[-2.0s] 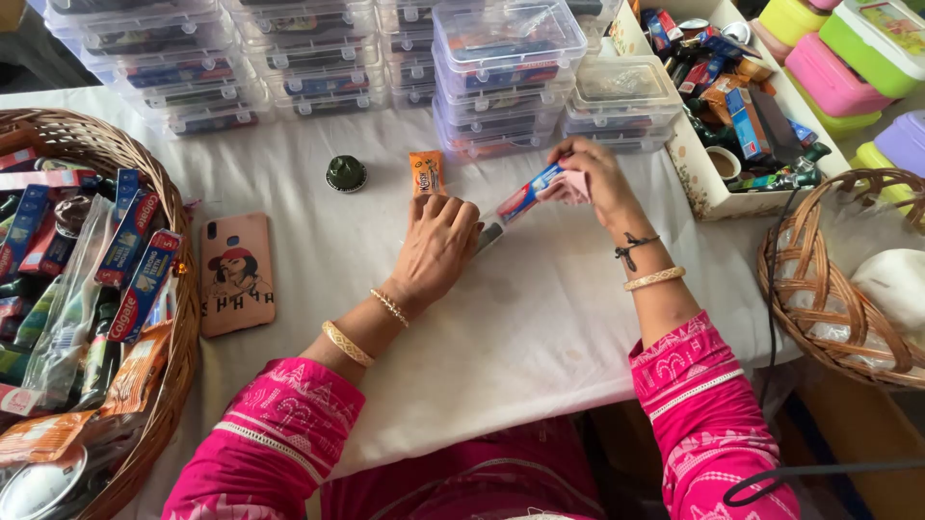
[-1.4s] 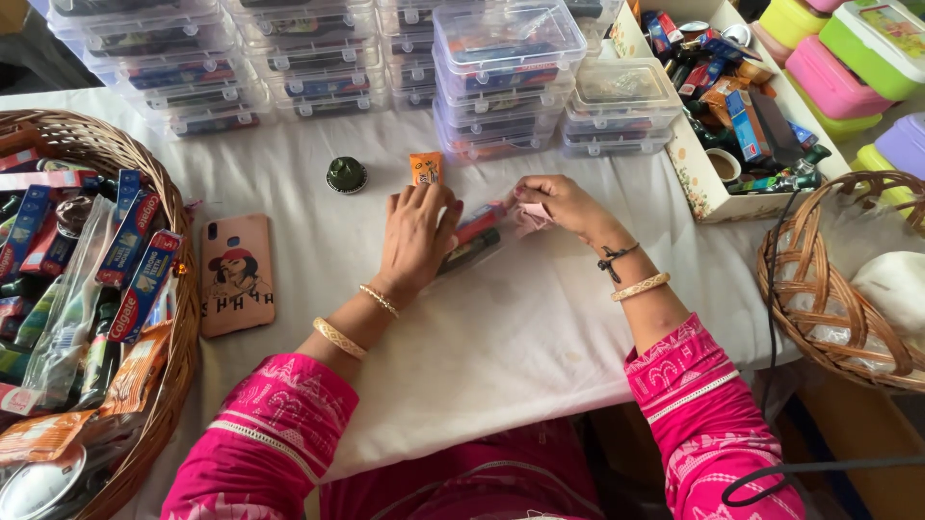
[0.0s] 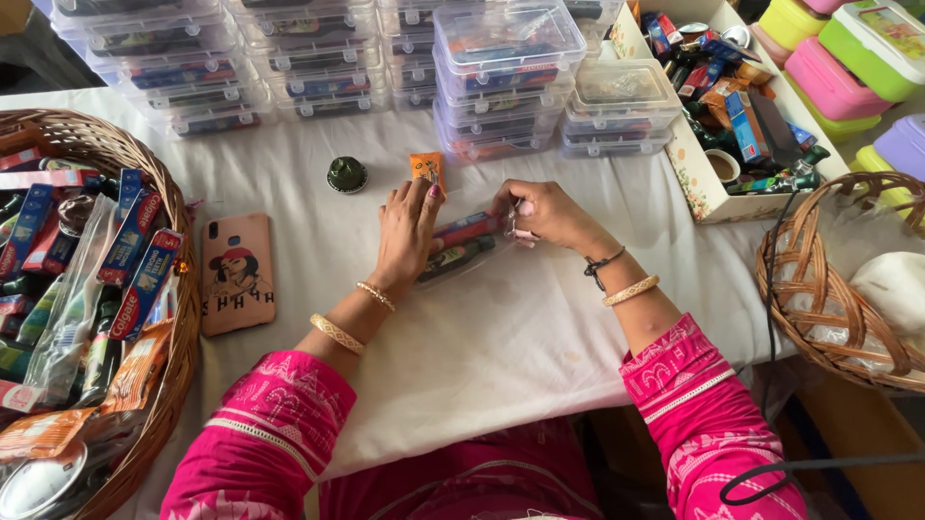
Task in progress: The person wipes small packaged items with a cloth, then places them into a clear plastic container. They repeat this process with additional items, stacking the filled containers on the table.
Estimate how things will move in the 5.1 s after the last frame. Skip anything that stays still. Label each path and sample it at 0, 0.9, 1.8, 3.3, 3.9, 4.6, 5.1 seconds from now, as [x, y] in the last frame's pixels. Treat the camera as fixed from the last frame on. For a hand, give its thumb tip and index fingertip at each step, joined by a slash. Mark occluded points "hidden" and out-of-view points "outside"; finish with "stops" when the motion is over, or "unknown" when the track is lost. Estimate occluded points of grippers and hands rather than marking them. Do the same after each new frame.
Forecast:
pink wiping cloth: [522, 224] [531, 246] [509, 224] [497, 216] [492, 200] [517, 219] [514, 214]
orange sachet: [426, 173] [426, 173] [424, 174] [458, 223] [439, 204] [458, 206] [472, 202]
clear plastic pouch: [465, 243] [464, 254] [459, 259] [454, 267] stops
left hand: [437, 195]/[439, 201] [455, 206]/[441, 213] [437, 209]/[430, 204] [477, 224]/[476, 216] [438, 190]/[440, 192] [446, 197]/[448, 199] [451, 204]/[451, 203]
right hand: [507, 219]/[497, 215] [500, 232]/[500, 244] [498, 233]/[493, 217] [471, 237]/[480, 210] [486, 235]/[477, 197] [501, 197]/[512, 228] [508, 196]/[497, 187]

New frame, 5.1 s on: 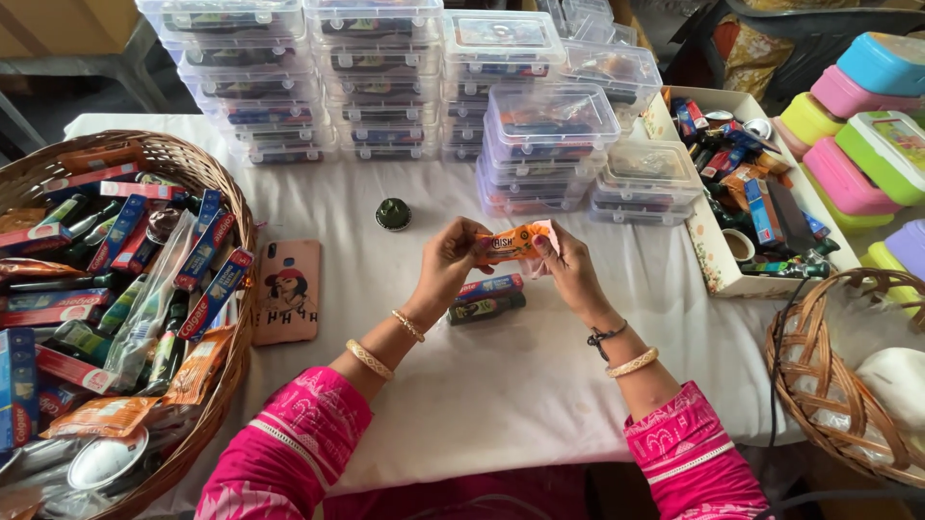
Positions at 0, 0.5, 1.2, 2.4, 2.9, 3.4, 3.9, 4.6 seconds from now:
pink wiping cloth: [542, 254] [593, 250] [543, 270] [535, 282] [566, 237] [504, 267] [519, 241] [530, 256]
orange sachet: [515, 243] [569, 240] [513, 257] [441, 276] stops
small round dark green jar: [393, 214] [393, 214] [393, 214] [394, 212] [441, 221] [498, 274] [507, 262] [496, 247]
clear plastic pouch: [487, 295] [483, 293] [483, 292] [470, 290] [443, 296] stops
left hand: [485, 240]/[485, 238] [461, 242]/[461, 241] [463, 238]/[461, 241] [421, 234]/[408, 201] [449, 234]/[436, 198] [521, 288]/[507, 239] [517, 285]/[509, 239] [508, 266]/[489, 225]
right hand: [539, 238]/[529, 228] [589, 230]/[592, 227] [539, 243]/[539, 242] [545, 236]/[517, 261] [579, 218]/[570, 219] [510, 256]/[499, 246] [534, 243]/[512, 241] [533, 248]/[525, 226]

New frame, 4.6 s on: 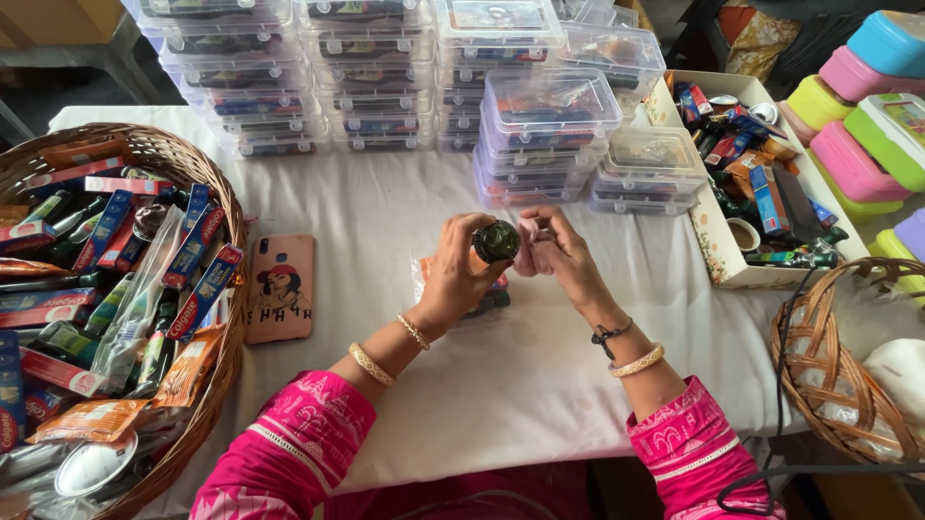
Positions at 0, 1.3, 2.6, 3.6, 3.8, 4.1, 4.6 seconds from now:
small round dark green jar: [496, 241] [507, 258] [493, 257] hidden hidden hidden hidden
clear plastic pouch: [428, 279] [477, 281] [475, 283] [465, 279] stops
left hand: [508, 260]/[489, 219] [457, 227]/[454, 224] [461, 232]/[459, 230] [505, 274]/[498, 238] [504, 276]/[496, 239] [515, 288]/[494, 235] [514, 287]/[494, 243]
right hand: [533, 242]/[526, 220] [528, 257]/[523, 236] [521, 269]/[523, 244] [536, 257]/[530, 239] [534, 259]/[526, 243] [537, 247]/[541, 233] [517, 270]/[509, 252]

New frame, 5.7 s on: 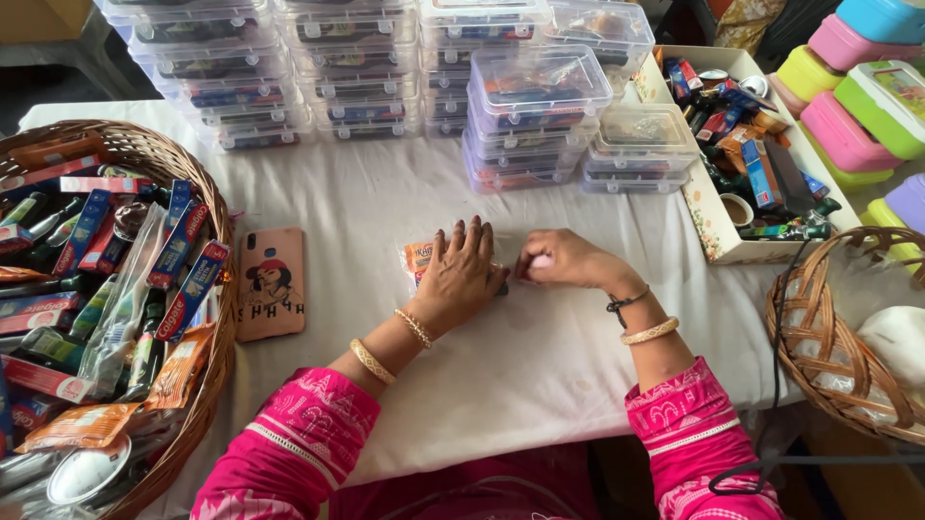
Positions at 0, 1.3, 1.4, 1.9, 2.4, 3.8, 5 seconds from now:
pink wiping cloth: [536, 264] [542, 270] [552, 282] [580, 274] [598, 310] outside hidden
right hand: [529, 278]/[523, 273] [530, 263]/[530, 258] [531, 265]/[530, 270] [579, 225]/[567, 264] [603, 251]/[587, 299] [714, 515]/[715, 507] [685, 450]/[679, 455]

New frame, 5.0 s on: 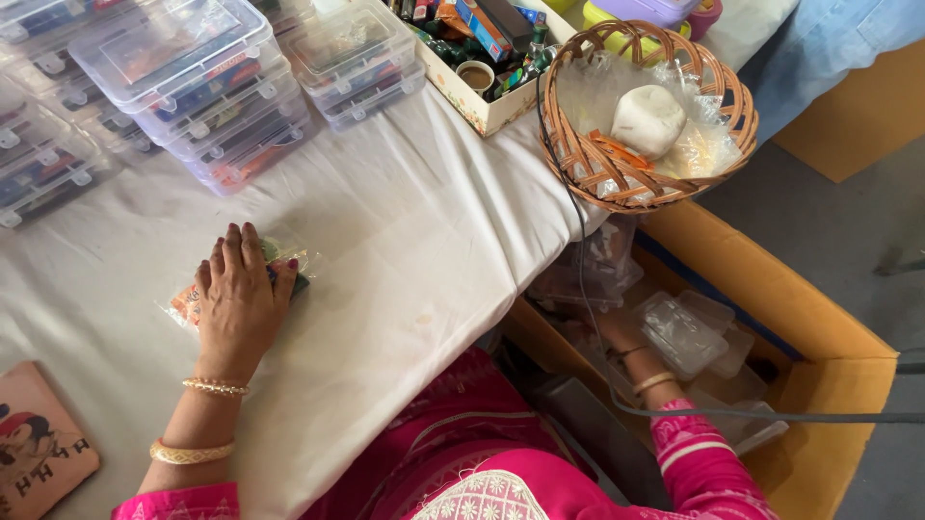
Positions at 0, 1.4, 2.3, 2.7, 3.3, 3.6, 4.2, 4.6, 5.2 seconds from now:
pink wiping cloth: hidden [624, 327] [623, 329] [622, 330] [648, 309] [697, 313] [589, 337] [464, 359] [352, 185]
clear plastic container with hinged lid: hidden hidden hidden hidden hidden [658, 332] [571, 382] [399, 401] [264, 218]
filled toiletry pouch: hidden [601, 290] [597, 250] [601, 249] [601, 249] [601, 249] [601, 249] [601, 249] hidden
left hand: [293, 262]/[245, 227] [287, 261]/[241, 225] [289, 259]/[241, 223] [284, 250]/[237, 214] [291, 248]/[242, 216] [292, 246]/[242, 215] [298, 241]/[248, 200] [255, 236]/[278, 212] [159, 243]/[181, 200]
right hand: [569, 300]/[569, 306] [612, 295]/[591, 267] [601, 245]/[624, 223] [594, 293]/[597, 280] [639, 292]/[643, 274] [655, 298]/[650, 273] [627, 332]/[605, 298] [477, 373]/[427, 322] [304, 140]/[305, 134]

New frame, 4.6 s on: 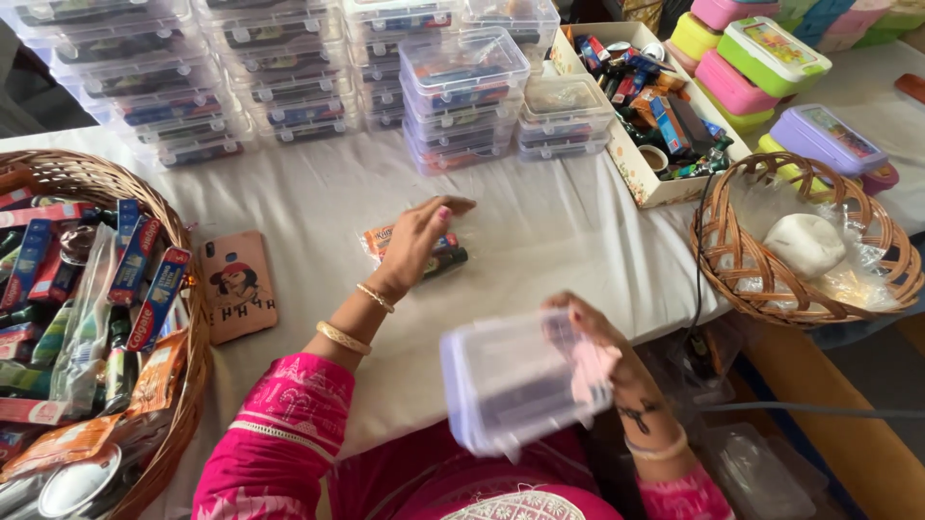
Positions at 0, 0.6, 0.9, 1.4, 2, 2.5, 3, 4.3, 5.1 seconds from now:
pink wiping cloth: [593, 368] [534, 205] [451, 189] [492, 170] [456, 199] [454, 180] [464, 177] [500, 207] [524, 166]
clear plastic container with hinged lid: [523, 381] [461, 204] [462, 205] [452, 206] [433, 195] [475, 241] [438, 207] [427, 218] [465, 216]
left hand: [453, 214]/[466, 205] [394, 192]/[410, 171] [409, 199]/[409, 177] [411, 202]/[400, 179] [390, 200]/[370, 171] [438, 229]/[435, 192] [402, 205]/[386, 180] [355, 190]/[375, 182] [405, 200]/[417, 197]
right hand: [600, 386]/[572, 326] [520, 160]/[514, 157] [440, 179]/[433, 153] [471, 146]/[485, 127] [438, 210]/[447, 196] [452, 193]/[447, 183] [468, 179]/[467, 170] [494, 237]/[470, 202] [540, 142]/[512, 160]

